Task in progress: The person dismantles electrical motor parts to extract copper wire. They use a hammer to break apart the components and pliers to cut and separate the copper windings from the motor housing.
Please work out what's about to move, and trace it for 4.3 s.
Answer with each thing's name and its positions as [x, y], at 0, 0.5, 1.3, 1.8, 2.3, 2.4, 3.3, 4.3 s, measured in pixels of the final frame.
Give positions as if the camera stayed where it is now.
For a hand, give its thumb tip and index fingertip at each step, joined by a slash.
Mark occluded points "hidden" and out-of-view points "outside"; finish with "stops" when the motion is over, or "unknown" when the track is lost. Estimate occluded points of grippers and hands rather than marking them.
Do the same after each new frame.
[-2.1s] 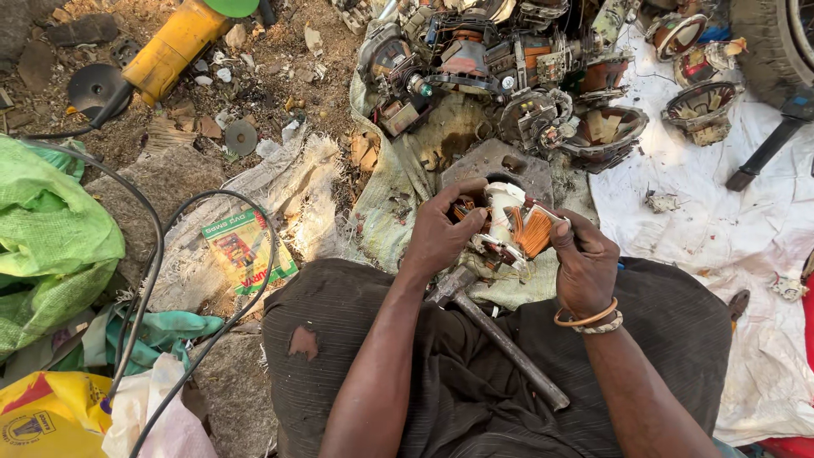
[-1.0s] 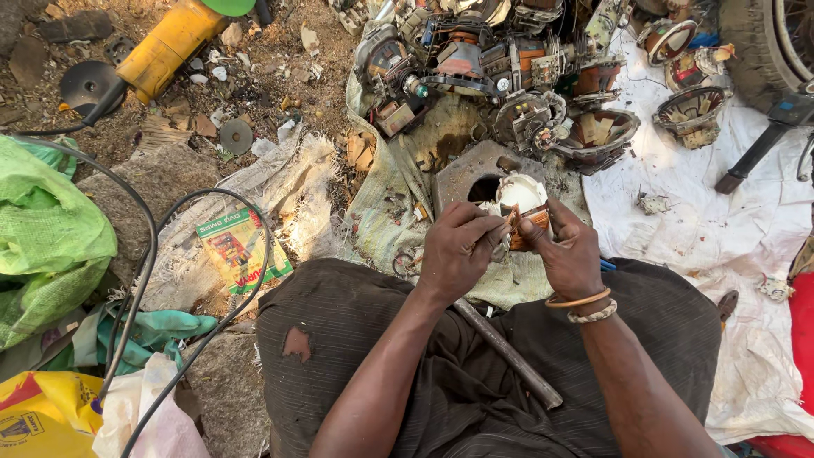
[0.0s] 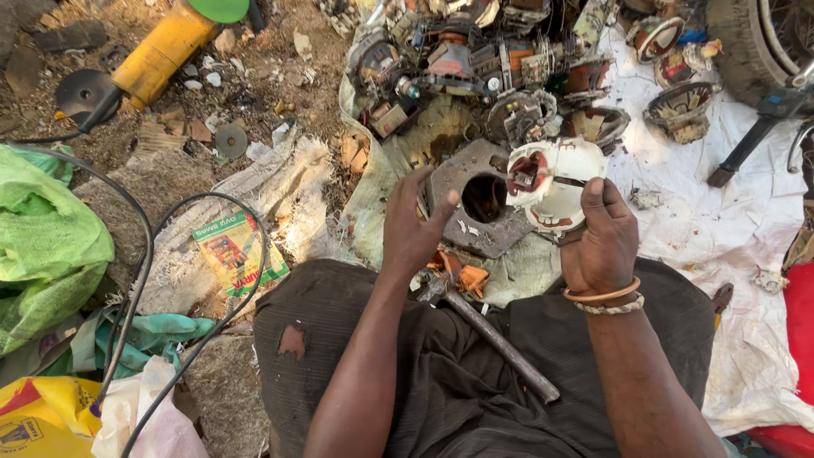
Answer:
white plastic housing half: [557, 172] [382, 166] [357, 160] [362, 155] [413, 162] [445, 195] [465, 238] [356, 205]
white plastic housing half: [557, 204] [397, 177] [356, 168] [372, 162] [421, 187] [475, 220] [511, 217] [512, 204]
copper coil on grey ferrite core: [463, 275] [463, 275] [426, 254] [461, 272] stops
dark red wire winding: [527, 170] [450, 165] [350, 157] [396, 169] [440, 180] [471, 215] [536, 201] [540, 186]
left hand: [467, 201]/[433, 167] [384, 177]/[360, 160] [372, 163]/[340, 150] [399, 178]/[380, 147] [395, 172]/[389, 156] [433, 182]/[439, 181] [482, 243]/[465, 209] [510, 243]/[502, 220]
right hand: [597, 182]/[576, 169] [538, 176]/[541, 164] [442, 265]/[445, 245] [497, 283]/[492, 276] [536, 265]/[544, 240] [506, 250]/[517, 213] [529, 220]/[529, 209] [539, 210]/[539, 195]

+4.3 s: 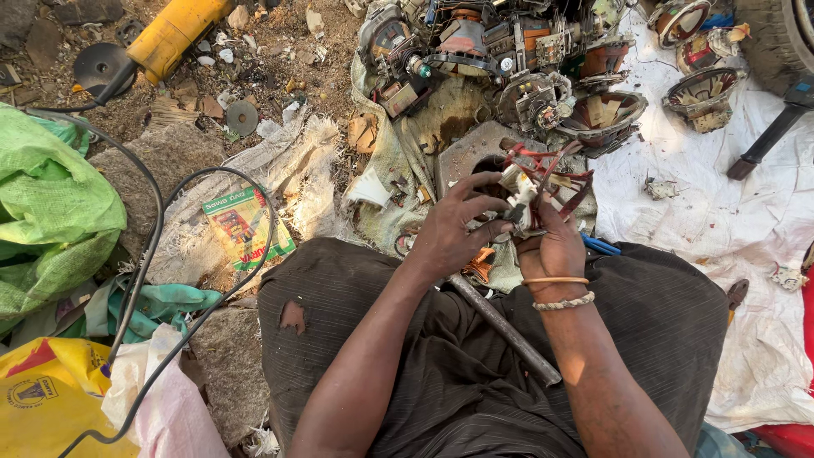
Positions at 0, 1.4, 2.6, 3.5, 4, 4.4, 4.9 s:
white plastic housing half: [369, 191] [369, 191] [369, 191] [369, 191] [369, 191] [369, 191] [398, 173]
white plastic housing half: [520, 191] [470, 203] [604, 181] [462, 189] [472, 187] [481, 184] [536, 200]
dark red wire winding: [551, 176] [481, 185] [596, 182] [499, 212] outside hidden hidden
left hand: [515, 228]/[509, 206] [470, 216]/[452, 164] [401, 195]/[403, 192] [447, 192]/[452, 176] [392, 127]/[382, 116] [458, 174]/[462, 156] [393, 178]/[385, 164]
right hand: [548, 200]/[549, 185] [497, 212]/[513, 181] [615, 193]/[613, 179] [517, 200]/[511, 174] [344, 201]/[350, 174] [493, 186]/[481, 164] [563, 199]/[546, 177]

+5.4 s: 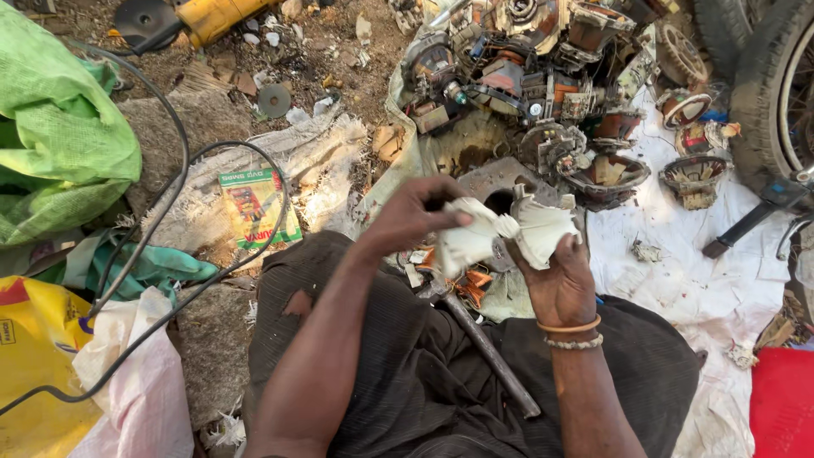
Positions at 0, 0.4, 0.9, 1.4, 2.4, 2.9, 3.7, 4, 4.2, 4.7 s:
white plastic housing half: [468, 237] [543, 232] [572, 284] [552, 237] [583, 148] hidden hidden hidden hidden hidden
white plastic housing half: [544, 229] [530, 212] [529, 231] [530, 223] [582, 137] hidden hidden hidden hidden hidden
metal-handled hammer: [485, 347] [485, 347] [485, 347] [485, 347] [485, 347] [485, 347] [503, 353] [496, 353] [483, 344] [495, 358]
left hand: [469, 228]/[466, 214] [455, 162]/[464, 153] [518, 220]/[517, 190] [513, 229]/[511, 210] [407, 124]/[394, 112] [410, 113]/[399, 101] [459, 250]/[439, 242] [467, 268]/[447, 246] [456, 254]/[450, 248] [428, 174]/[444, 173]
right hand: [566, 241]/[558, 215] [542, 240]/[541, 208] [501, 266]/[537, 209] [593, 235]/[606, 205] [566, 215]/[555, 156] [508, 295]/[498, 269] [529, 414]/[528, 375] [509, 402]/[516, 373] [497, 409]/[500, 370] [495, 271]/[499, 251]

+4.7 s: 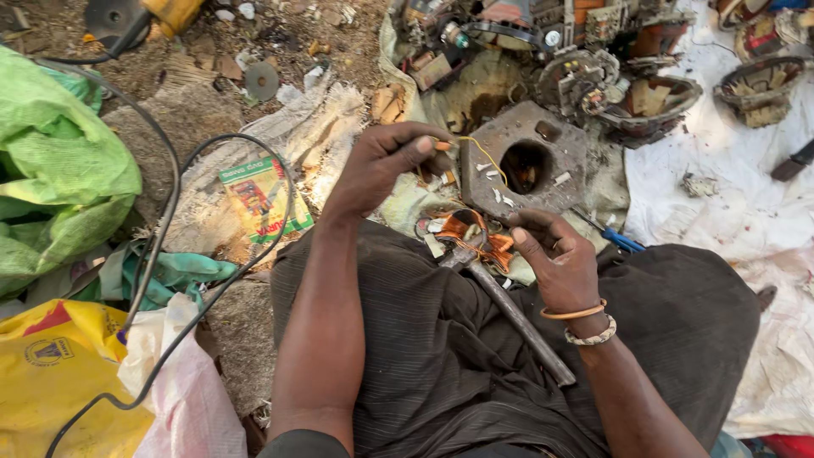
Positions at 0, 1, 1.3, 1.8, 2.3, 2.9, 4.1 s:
copper coil on grey ferrite core: [473, 238] [481, 247] [474, 266] [459, 236] [542, 237] [532, 234] [622, 163]
left hand: [430, 141]/[447, 137] [468, 202]/[475, 202] [489, 247]/[516, 210] [447, 214]/[460, 206] [513, 225]/[509, 209] [528, 227]/[524, 212] [500, 173]/[505, 161]
right hand: [513, 233]/[517, 211] [504, 243]/[508, 232] [536, 228]/[532, 225] [467, 279]/[480, 259] [581, 225]/[560, 217] [524, 258]/[545, 222] [596, 146]/[634, 140]

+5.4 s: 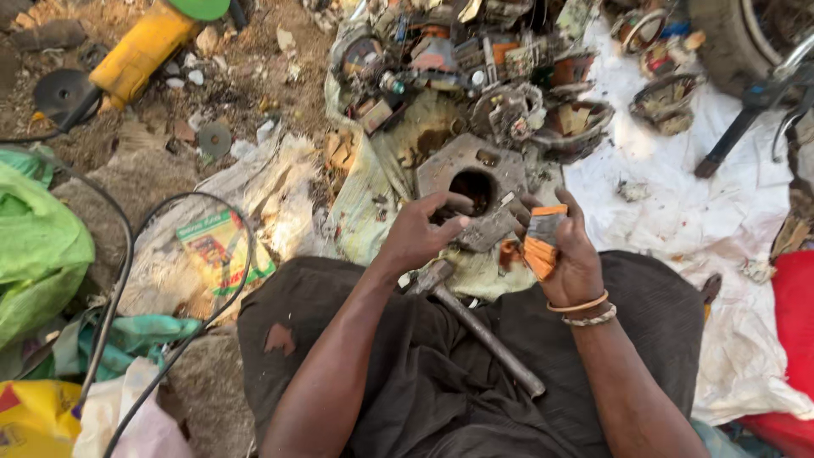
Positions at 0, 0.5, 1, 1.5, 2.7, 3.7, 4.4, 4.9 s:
copper coil on grey ferrite core: [543, 238] [487, 242] [449, 220] [439, 240] [454, 242] [455, 245] [456, 249] [451, 255]
left hand: [467, 225]/[465, 207] [467, 264]/[457, 253] [470, 266]/[440, 197] [429, 224]/[429, 209] [437, 219]/[436, 202] [439, 218]/[435, 213] [445, 225]/[437, 224] outside
right hand: [559, 222]/[551, 190] [530, 216]/[491, 189] [485, 196]/[471, 181] [436, 243]/[444, 218] [469, 214]/[458, 209] [461, 223]/[457, 217] [461, 228]/[458, 220] [467, 237]/[460, 231]

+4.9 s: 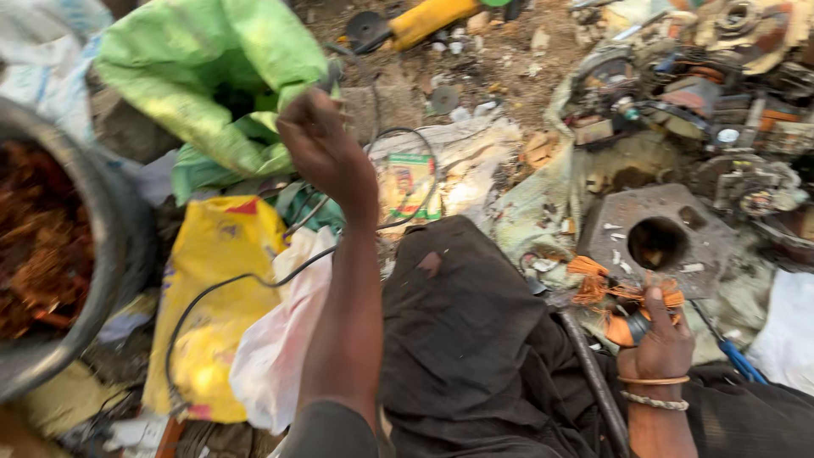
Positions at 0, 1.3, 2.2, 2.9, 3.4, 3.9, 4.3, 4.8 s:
copper coil on grey ferrite core: [626, 303] [605, 296] [552, 209] [606, 250] [603, 255] [606, 232] [601, 234] [603, 256]
left hand: [320, 100]/[323, 105] [620, 280]/[613, 267] [557, 192]/[563, 196] [606, 236]/[607, 240] [610, 242]/[609, 240] [610, 238]/[605, 220] [607, 233]/[606, 214] [597, 228]/[595, 229]
right hand: [658, 295]/[649, 285] [612, 290]/[607, 287] [637, 330]/[644, 318] [623, 256]/[621, 250] [626, 266]/[619, 262] [545, 164]/[530, 145] [591, 207]/[623, 183] [606, 268]/[614, 258]

